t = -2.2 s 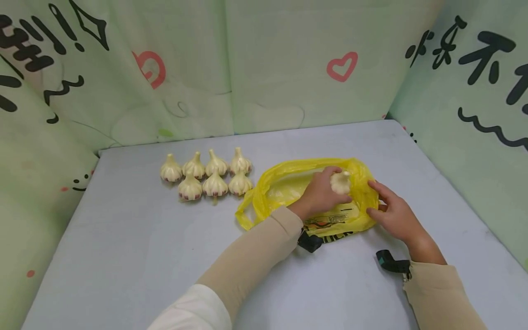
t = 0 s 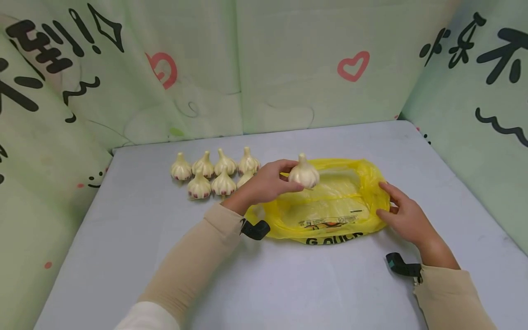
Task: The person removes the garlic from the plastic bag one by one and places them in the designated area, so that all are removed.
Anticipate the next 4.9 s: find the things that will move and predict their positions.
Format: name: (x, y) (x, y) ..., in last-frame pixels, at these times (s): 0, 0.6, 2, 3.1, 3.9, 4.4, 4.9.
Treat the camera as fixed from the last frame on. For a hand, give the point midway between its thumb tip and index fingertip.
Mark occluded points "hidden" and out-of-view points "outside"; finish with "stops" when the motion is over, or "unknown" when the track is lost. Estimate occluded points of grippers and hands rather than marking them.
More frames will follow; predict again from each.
white garlic bulb: (304, 175) (283, 174) (194, 179) (170, 191) stops
left hand: (308, 174) (285, 175) (196, 179) (174, 190) (170, 186) (176, 186) (177, 185)

